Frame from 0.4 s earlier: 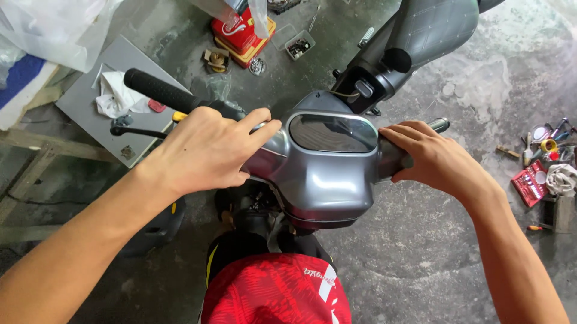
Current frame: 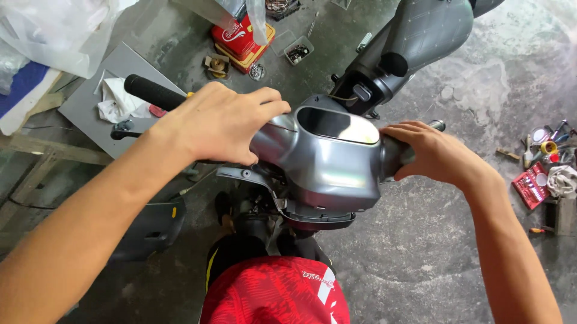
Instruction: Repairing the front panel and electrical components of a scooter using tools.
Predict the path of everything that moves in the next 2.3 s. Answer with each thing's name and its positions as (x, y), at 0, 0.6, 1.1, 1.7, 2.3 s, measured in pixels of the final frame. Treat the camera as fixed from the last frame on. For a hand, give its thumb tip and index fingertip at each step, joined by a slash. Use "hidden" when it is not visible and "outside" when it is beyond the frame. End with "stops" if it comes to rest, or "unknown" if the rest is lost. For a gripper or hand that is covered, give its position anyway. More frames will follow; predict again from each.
silver scooter handlebar cover: (330, 162) (355, 178) (348, 217) stops
left hand: (252, 154)/(284, 105) (254, 162)/(278, 97) (258, 285)/(265, 284) outside/(306, 322) outside
right hand: (394, 179)/(379, 124) (413, 165)/(411, 121) (382, 271)/(378, 273) (404, 226)/(398, 224) (412, 256)/(408, 248)

